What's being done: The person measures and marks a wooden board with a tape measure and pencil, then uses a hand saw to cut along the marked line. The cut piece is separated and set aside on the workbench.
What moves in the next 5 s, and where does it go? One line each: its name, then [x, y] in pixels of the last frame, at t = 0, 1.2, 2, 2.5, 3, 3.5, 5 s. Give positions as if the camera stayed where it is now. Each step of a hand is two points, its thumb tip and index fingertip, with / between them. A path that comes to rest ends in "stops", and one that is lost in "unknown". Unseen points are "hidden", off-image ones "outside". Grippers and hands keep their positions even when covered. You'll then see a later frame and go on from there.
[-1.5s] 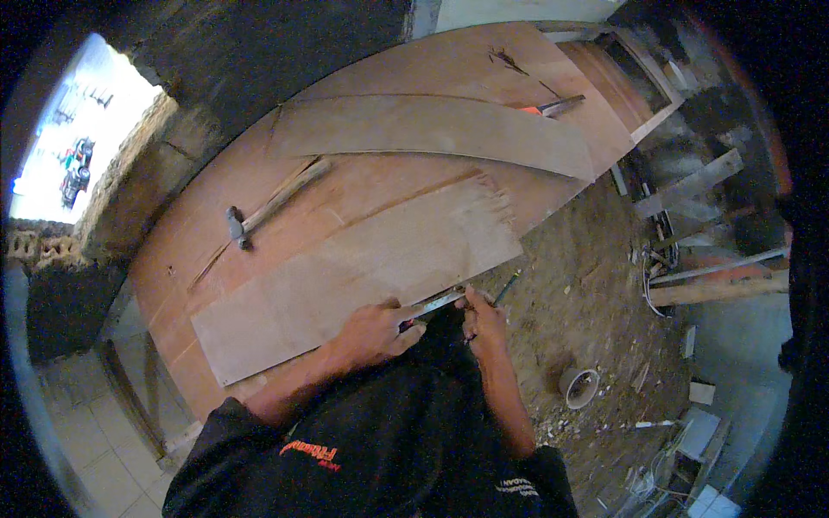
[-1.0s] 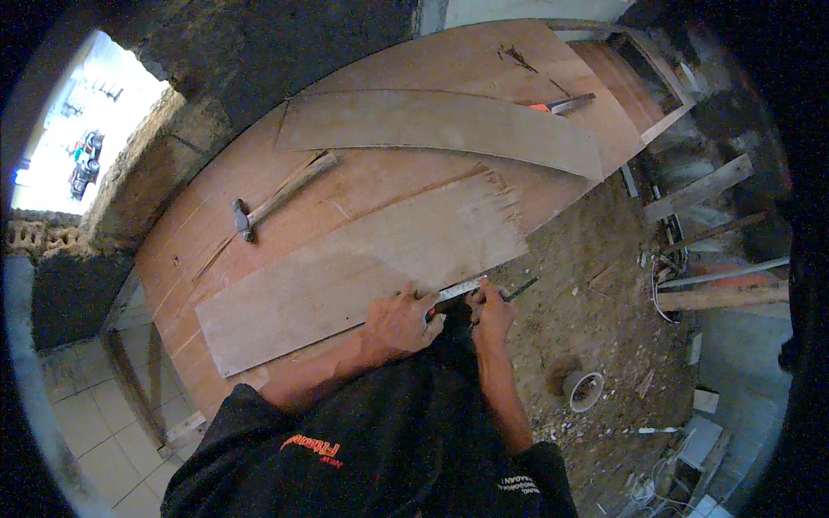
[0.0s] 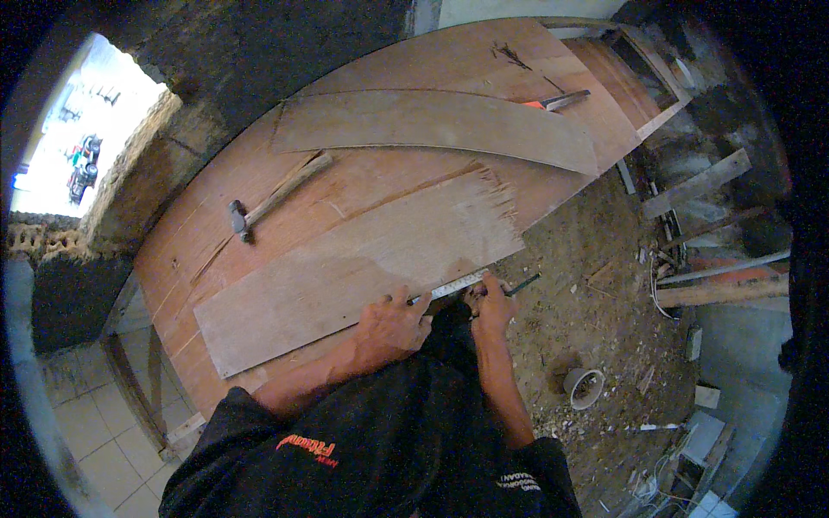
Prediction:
black and red tape measure: [413, 302] [436, 303] [190, 233] [200, 235] stops
dark green pencil: [513, 290] [453, 306] [540, 207] [508, 171] [543, 294] [587, 339] [452, 290]
long thin plywood strip: [440, 122] [440, 122] [440, 122] [438, 120] [478, 212] [522, 272] [431, 315]
wooden-handled hammer: [269, 201] [269, 201] [269, 201] [269, 201] [244, 222] [239, 169] [222, 200]
left hand: [428, 321]/[426, 294] [432, 291]/[436, 284] [199, 215]/[194, 227] [211, 226]/[193, 234] [295, 217]/[275, 182] [245, 169]/[232, 171] [301, 252]/[299, 245]
right hand: [487, 273]/[486, 285] [430, 317]/[438, 287] [513, 201]/[512, 193] [497, 151]/[492, 159] [541, 274]/[536, 279] [596, 315]/[584, 317] [448, 294]/[455, 275]

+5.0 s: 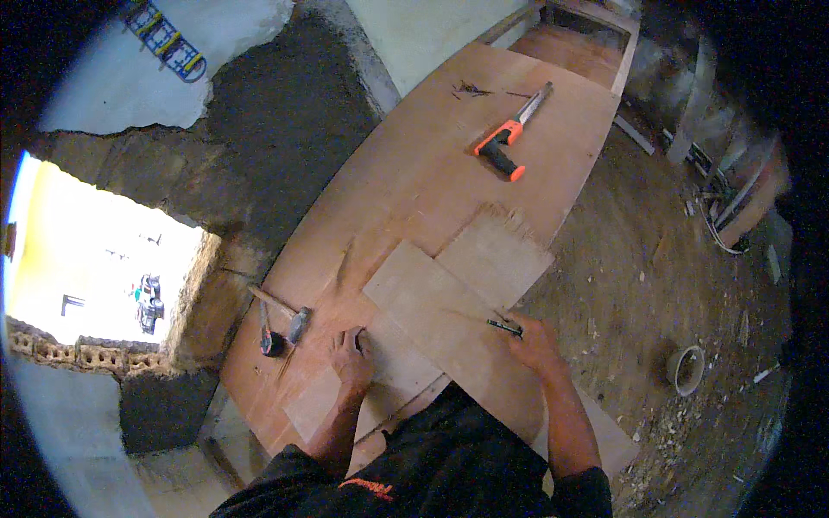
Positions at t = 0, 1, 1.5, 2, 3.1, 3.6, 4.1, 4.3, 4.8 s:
dark green pencil: [505, 328] [499, 344] [499, 347] [501, 346] [504, 345] [503, 345] [502, 345] [501, 344] [511, 333]
left hand: [363, 337]/[360, 331] [411, 324]/[398, 302] [410, 325]/[397, 303] [411, 326]/[397, 305] [413, 326]/[400, 304] [413, 325]/[401, 304] [412, 325]/[401, 304] [412, 325]/[401, 305] [428, 331]/[403, 304]
right hand: [502, 333]/[504, 313] [502, 342]/[505, 335] [501, 347]/[504, 338] [501, 345]/[504, 339] [501, 345]/[504, 336] [507, 351]/[506, 335] [501, 347]/[506, 340] [499, 343]/[505, 338] [512, 330]/[520, 322]

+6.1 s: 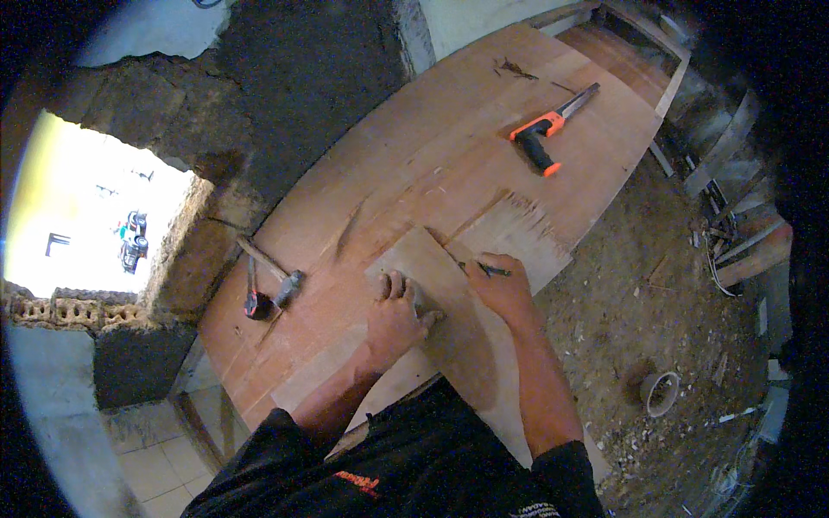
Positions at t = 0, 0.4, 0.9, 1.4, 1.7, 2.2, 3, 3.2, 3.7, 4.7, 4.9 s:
black and red tape measure: [258, 306] [258, 306] [258, 306] [258, 306] [258, 306] [258, 306] [258, 306] [258, 306] [261, 303] [281, 469] [301, 505]
dark green pencil: [487, 268] [516, 310] [576, 368] [617, 353] [580, 274] [462, 119] hidden hidden hidden [398, 296] [394, 293]
long thin plywood strip: [479, 344] [486, 352] [487, 355] [526, 301] [486, 231] [405, 200] [410, 183] [414, 197] [404, 214] stops
left hand: [433, 316]/[407, 282] [435, 316]/[408, 281] [437, 317]/[408, 281] [410, 325]/[383, 298] [372, 333]/[345, 321] [385, 378]/[369, 379] [433, 373]/[432, 379] [360, 344]/[371, 359] [277, 288]/[258, 295] [270, 456]/[277, 444] [290, 491]/[300, 487]
right hand: [473, 264]/[477, 260] [505, 304]/[507, 305] [558, 359]/[563, 358] [583, 349]/[591, 357] [589, 259]/[605, 265] [443, 144]/[452, 131] [419, 136]/[417, 125] [427, 146]/[423, 134] [468, 180]/[460, 163] [399, 316]/[390, 296] [395, 316]/[391, 302]

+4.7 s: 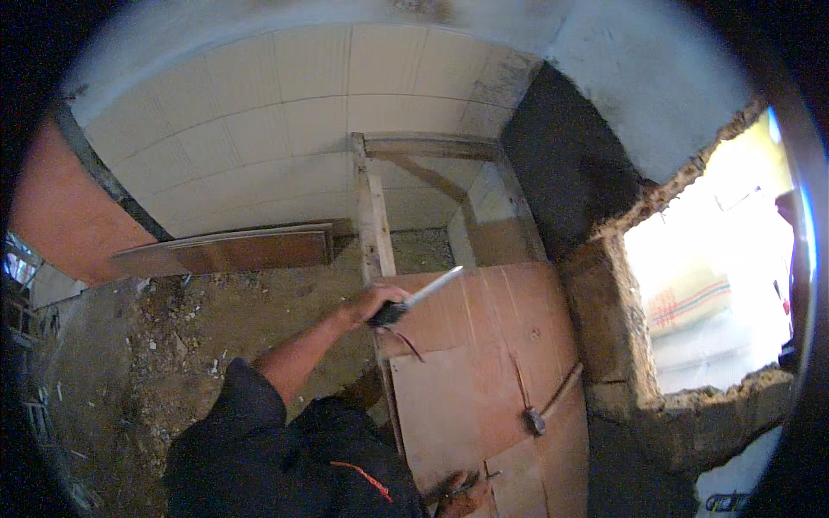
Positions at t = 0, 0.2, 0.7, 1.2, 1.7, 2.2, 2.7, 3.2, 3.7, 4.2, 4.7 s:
black and red tape measure: [387, 312] [321, 281] [331, 252] [325, 249] [324, 250] [291, 251] [394, 398] [473, 478] [481, 471] [482, 473] [490, 478]
dark green pencil: [477, 482] [481, 480] [489, 481] [480, 480] [482, 480] [468, 479] [470, 475] outside [500, 515] [529, 499] [545, 471]
left hand: [403, 296]/[410, 306] [341, 270]/[338, 278] [348, 248]/[339, 257] [339, 249]/[331, 253] [336, 251]/[331, 251] [308, 238]/[307, 238] [409, 380]/[413, 378] [476, 481]/[473, 462] [479, 468]/[470, 456] [480, 472]/[472, 457] [492, 479]/[478, 467]
right hand: [461, 474]/[478, 472] [463, 472]/[474, 471] [466, 473]/[478, 476] [465, 471]/[477, 470] [462, 471]/[478, 469] [458, 472]/[476, 469] [460, 471]/[477, 468] [488, 512]/[491, 506] [499, 506]/[504, 501] [525, 489]/[527, 483] [536, 462]/[532, 458]

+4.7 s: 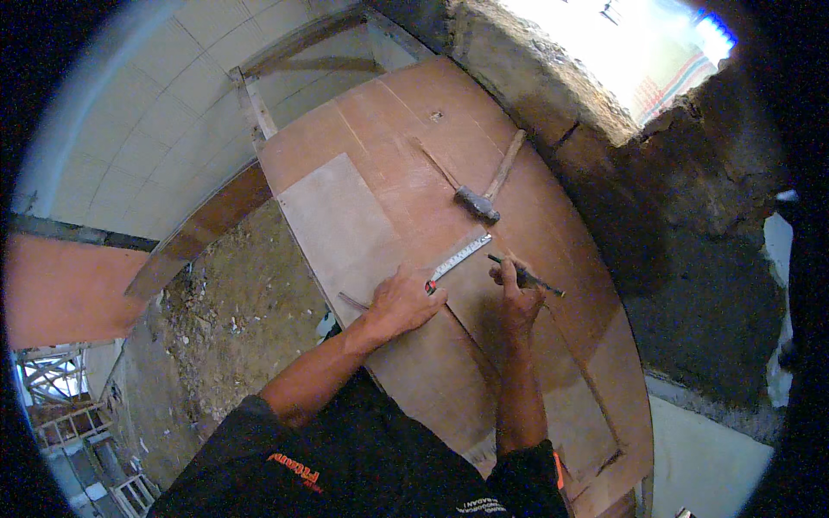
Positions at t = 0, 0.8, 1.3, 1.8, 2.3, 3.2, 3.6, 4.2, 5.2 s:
black and red tape measure: [429, 287] [429, 284] [430, 285] [431, 285] [431, 284] [429, 285] [430, 283] [419, 348] [303, 340]
dark green pencil: [527, 275] [489, 266] [487, 268] [486, 268] [482, 271] [483, 273] [485, 270] [577, 368] [439, 236]
long thin plywood strip: [540, 366] [540, 366] [540, 366] [540, 366] [540, 366] [540, 366] [540, 366] [542, 348] [407, 246]
left hand: [445, 295]/[428, 285] [440, 292]/[424, 284] [441, 292]/[424, 285] [440, 292]/[424, 284] [440, 292]/[424, 286] [440, 290]/[421, 287] [440, 291]/[422, 284] [429, 331]/[449, 319] [293, 332]/[314, 308]
right hand: [505, 262]/[502, 260] [461, 262]/[462, 258] [462, 262]/[462, 259] [461, 262]/[460, 258] [458, 263]/[459, 258] [458, 265]/[457, 260] [460, 265]/[459, 257] [562, 366]/[585, 345] [420, 229]/[424, 235]

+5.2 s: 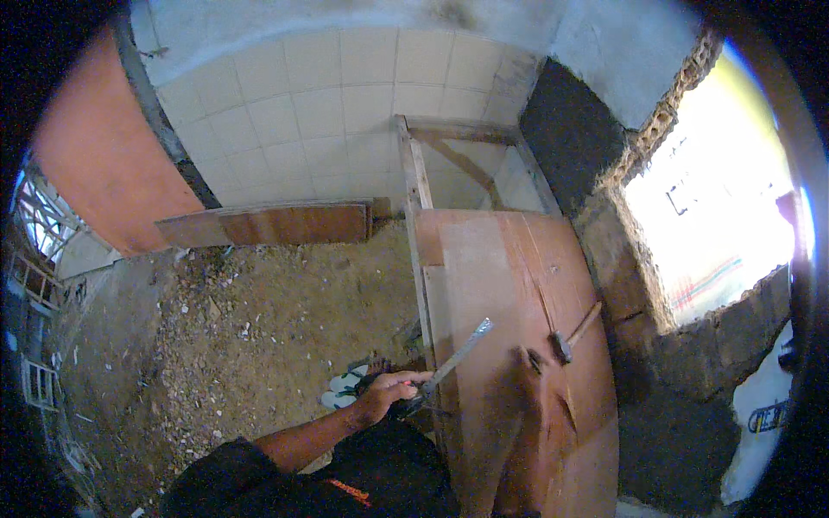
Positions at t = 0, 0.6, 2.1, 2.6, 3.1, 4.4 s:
black and red tape measure: [412, 400] [411, 424] [423, 371] [397, 333] [364, 304] [286, 312]
dark green pencil: [534, 361] [581, 470] [499, 445] [484, 395] [489, 347] [518, 349]
left hand: [413, 391]/[430, 378] [421, 433]/[429, 420] [436, 362]/[440, 359] [406, 318]/[412, 317] [365, 290]/[372, 293] [278, 296]/[287, 300]
right hand: [524, 351]/[521, 356] [575, 447]/[579, 440] [510, 429]/[521, 422] [486, 375]/[495, 364] [482, 337]/[498, 320] [520, 333]/[515, 345]

